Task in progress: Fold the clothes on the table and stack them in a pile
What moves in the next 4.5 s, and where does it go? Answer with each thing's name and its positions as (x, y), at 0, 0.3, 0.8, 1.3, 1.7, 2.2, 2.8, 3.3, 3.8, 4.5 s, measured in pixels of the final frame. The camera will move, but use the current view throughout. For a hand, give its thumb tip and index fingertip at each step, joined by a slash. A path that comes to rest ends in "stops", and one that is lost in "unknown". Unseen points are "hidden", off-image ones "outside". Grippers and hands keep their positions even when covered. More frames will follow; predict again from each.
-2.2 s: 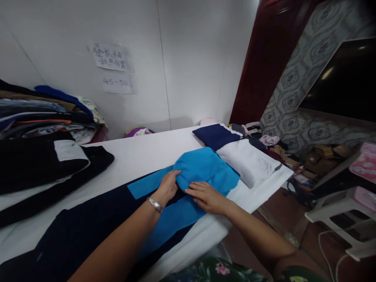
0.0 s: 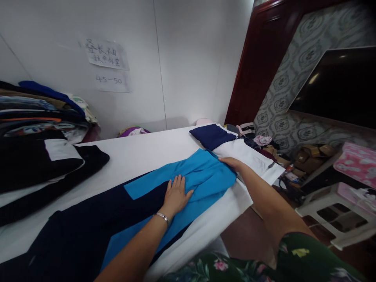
turquoise and navy hooded jacket: (164, 199) (165, 199) (191, 185) (195, 187) (197, 188) (195, 188) stops
left hand: (192, 190)/(184, 177) (193, 189)/(185, 177) (199, 199)/(196, 185) (149, 228)/(150, 213) (117, 225)/(109, 218) (117, 212)/(109, 213) (100, 218)/(102, 215) (117, 210)/(110, 212) (112, 196)/(115, 198) (105, 200)/(108, 191)
right hand: (217, 159)/(217, 164) (215, 166)/(214, 164) (236, 151)/(237, 149) (229, 148)/(230, 140) (173, 195)/(165, 185) unknown

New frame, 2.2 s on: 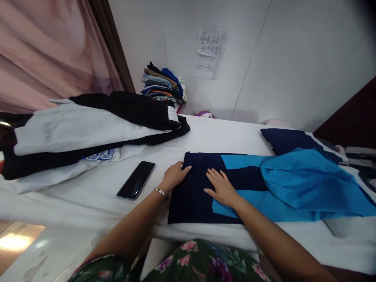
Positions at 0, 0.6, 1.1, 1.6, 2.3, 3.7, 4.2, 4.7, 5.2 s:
left hand: (189, 166)/(183, 164) (180, 163)/(180, 162) (189, 164)/(185, 163) (191, 153)/(190, 156) (185, 154)/(187, 149) (181, 155)/(178, 158) (186, 164)/(181, 167) (199, 166)/(192, 169) (196, 164)/(192, 168)

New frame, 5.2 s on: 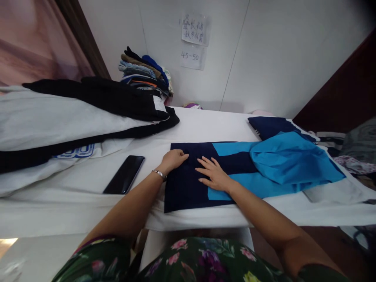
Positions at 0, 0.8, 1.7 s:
left hand: (188, 154)/(184, 159) (180, 151)/(177, 156) (190, 155)/(184, 160)
right hand: (200, 180)/(195, 170) (201, 174)/(197, 174) (203, 172)/(201, 161)

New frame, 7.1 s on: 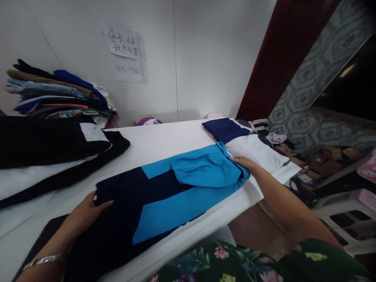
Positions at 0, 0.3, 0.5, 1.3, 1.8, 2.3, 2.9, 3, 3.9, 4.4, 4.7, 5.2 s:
left hand: (113, 199)/(104, 194) (113, 187)/(100, 182) (156, 173)/(150, 168) (181, 169)/(181, 168) (179, 166)/(181, 169) (196, 182)/(191, 170) (195, 182)/(190, 169) (195, 182)/(190, 170) (196, 182)/(190, 171) (197, 182)/(191, 170) (198, 180)/(191, 170) (191, 177)/(191, 170)
right hand: (229, 158)/(229, 161) (229, 161)/(228, 161) (229, 162)/(229, 162) (231, 161)/(229, 161) (231, 161)/(229, 160) (231, 161)/(230, 160) (234, 174)/(232, 165) (233, 170)/(232, 161) (212, 152)/(215, 145) (212, 152)/(214, 147) (208, 178)/(206, 167) (209, 188)/(204, 178)

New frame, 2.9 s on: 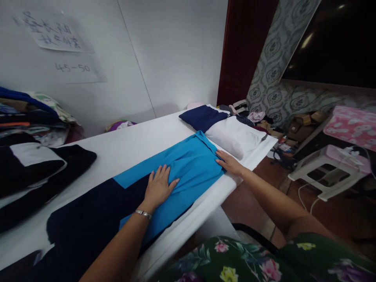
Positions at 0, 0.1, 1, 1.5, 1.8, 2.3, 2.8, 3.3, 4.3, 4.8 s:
left hand: (177, 180)/(170, 168) (177, 179)/(170, 168) (177, 180)/(171, 169) (178, 179)/(171, 169) (179, 178)/(171, 168) (171, 176)/(171, 169) (157, 172)/(155, 169) (154, 170)/(156, 172) (171, 178)/(168, 171) (172, 177)/(168, 171)
right hand: (216, 161)/(214, 152) (214, 158)/(213, 148) (192, 144)/(194, 136) (192, 145)/(194, 138) (190, 172)/(187, 161) (192, 182)/(185, 173) (192, 185)/(186, 176) (185, 165)/(180, 160) (174, 163)/(170, 157) (185, 146)/(187, 142)

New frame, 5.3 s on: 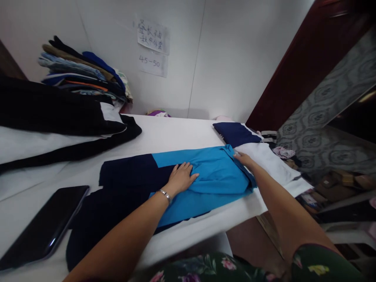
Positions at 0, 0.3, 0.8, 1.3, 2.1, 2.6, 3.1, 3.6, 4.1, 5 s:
turquoise and navy hooded jacket: (173, 186) (169, 183) (186, 179) (197, 182) (204, 183) (201, 185) (199, 184) (196, 182) (197, 182) (202, 182)
left hand: (198, 174)/(195, 167) (198, 174)/(193, 166) (199, 178)/(196, 166) (172, 207)/(171, 190) (139, 216)/(143, 205) (123, 194)/(118, 188) (123, 198)/(127, 193) (126, 196)/(131, 189) (127, 188)/(125, 182) (128, 159)/(126, 159)
right hand: (233, 155)/(235, 151) (233, 160)/(234, 162) (241, 156)/(245, 155) (235, 196)/(230, 188) (216, 214)/(208, 198) (176, 190)/(170, 176) (147, 184)/(143, 181) (144, 184)/(139, 185) (139, 194)/(137, 186) (140, 203)/(137, 190)

